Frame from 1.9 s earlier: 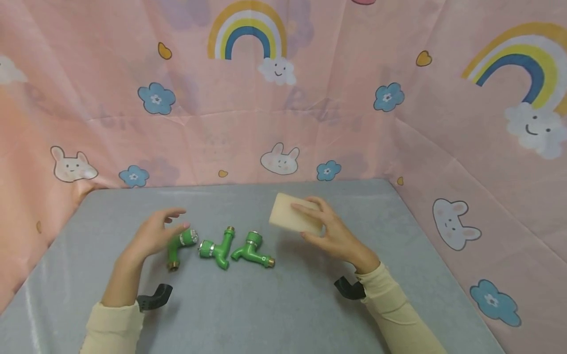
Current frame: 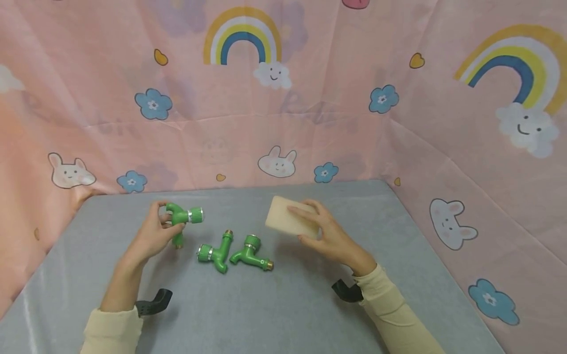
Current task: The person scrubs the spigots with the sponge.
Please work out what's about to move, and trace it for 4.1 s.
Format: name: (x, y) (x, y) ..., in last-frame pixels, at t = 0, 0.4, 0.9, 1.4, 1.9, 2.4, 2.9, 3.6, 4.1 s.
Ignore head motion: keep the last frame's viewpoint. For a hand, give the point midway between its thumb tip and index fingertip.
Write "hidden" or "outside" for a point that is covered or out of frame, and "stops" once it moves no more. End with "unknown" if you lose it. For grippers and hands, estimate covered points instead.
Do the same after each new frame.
cream rectangular sponge: (293, 217) (283, 221) (269, 229) (284, 228) (277, 230) (273, 230) (283, 221) (287, 219) (294, 220)
green spigot: (182, 220) (222, 228) (249, 247) (244, 232) (244, 231) (243, 229) (246, 231) (248, 232) (245, 228)
left hand: (190, 213) (233, 220) (261, 238) (250, 230) (251, 231) (251, 230) stops
right hand: (302, 222) (292, 226) (281, 232) (293, 230) (289, 234) (286, 231) (293, 225) (298, 222) (302, 220)

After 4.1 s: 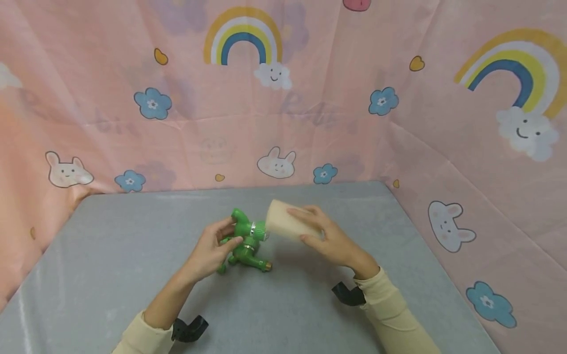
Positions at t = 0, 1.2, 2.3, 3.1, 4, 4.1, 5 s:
cream rectangular sponge: (293, 221) (272, 228) (279, 221) (285, 218) (276, 226) (278, 226) (277, 235)
green spigot: (244, 229) (240, 228) (237, 224) (241, 226) (251, 245) (248, 244) (244, 244)
left hand: (254, 228) (251, 228) (245, 225) (251, 228) (265, 240) (263, 239) (260, 244)
right hand: (302, 221) (285, 232) (291, 228) (296, 224) (290, 228) (290, 230) (287, 237)

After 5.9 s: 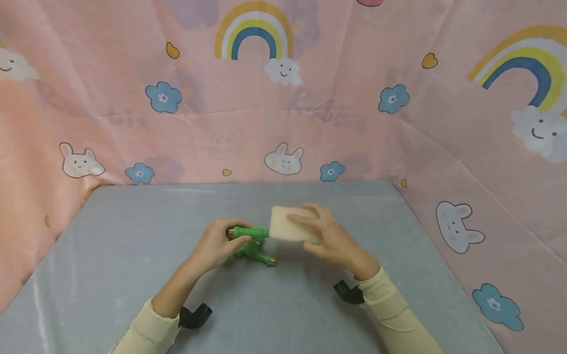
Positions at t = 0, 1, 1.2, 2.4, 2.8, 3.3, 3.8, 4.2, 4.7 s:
cream rectangular sponge: (295, 224) (294, 220) (290, 218) (278, 225) (284, 225) (284, 218) (285, 224) (288, 233) (292, 219)
green spigot: (249, 233) (246, 230) (246, 230) (255, 240) (251, 226) (258, 229) (256, 227) stops
left hand: (261, 233) (255, 228) (255, 227) (263, 225) (262, 227) (265, 228) (265, 228) (258, 223) (256, 221)
right hand: (305, 228) (304, 224) (301, 223) (289, 228) (293, 228) (296, 218) (294, 221) (297, 229) (300, 225)

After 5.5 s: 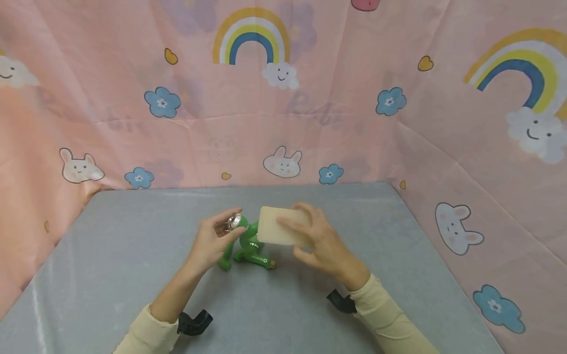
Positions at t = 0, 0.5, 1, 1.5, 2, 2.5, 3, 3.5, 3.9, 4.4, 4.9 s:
cream rectangular sponge: (284, 227) (279, 236) (288, 236) (279, 234) (290, 224) (289, 221) (284, 218) (292, 211) (286, 215) (287, 220) (284, 236)
left hand: (253, 219) (261, 227) (262, 228) (256, 222) (253, 221) (246, 216) (249, 218) (246, 213) (248, 214) (260, 228) (265, 235)
right hand: (294, 233) (288, 238) (297, 237) (292, 234) (297, 228) (298, 224) (296, 220) (302, 214) (296, 220) (298, 218) (294, 233)

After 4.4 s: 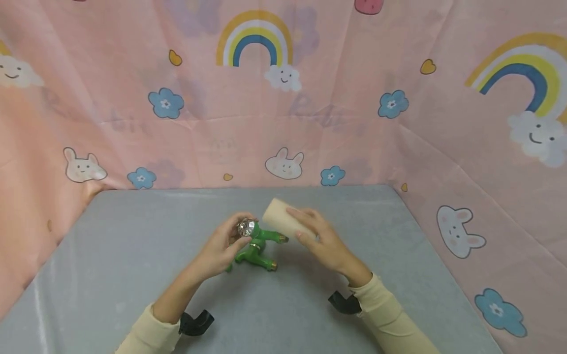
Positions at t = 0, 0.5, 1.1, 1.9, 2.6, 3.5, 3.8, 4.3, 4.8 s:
cream rectangular sponge: (289, 221) (286, 237) (295, 224) (292, 225) (286, 225) (282, 226) (284, 226) (285, 224) (290, 221)
green spigot: (256, 233) (254, 238) (249, 231) (241, 229) (238, 232) (237, 233) (235, 234) (235, 234) (230, 232)
left hand: (262, 229) (267, 236) (258, 228) (254, 222) (249, 217) (245, 217) (244, 218) (243, 221) (235, 219)
right hand: (300, 220) (296, 235) (304, 224) (301, 226) (295, 227) (292, 229) (294, 229) (295, 228) (298, 224)

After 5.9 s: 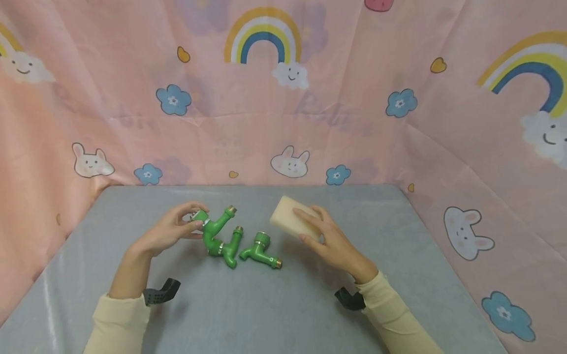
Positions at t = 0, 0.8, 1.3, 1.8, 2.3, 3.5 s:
cream rectangular sponge: (296, 219) (297, 220) (300, 219) (302, 219) (304, 219) (316, 227)
green spigot: (211, 226) (196, 228) (190, 231) (192, 236) (193, 240) (193, 242)
left hand: (217, 217) (203, 218) (196, 223) (198, 229) (201, 231) (192, 222)
right hand: (305, 221) (305, 222) (307, 221) (309, 220) (311, 220) (324, 223)

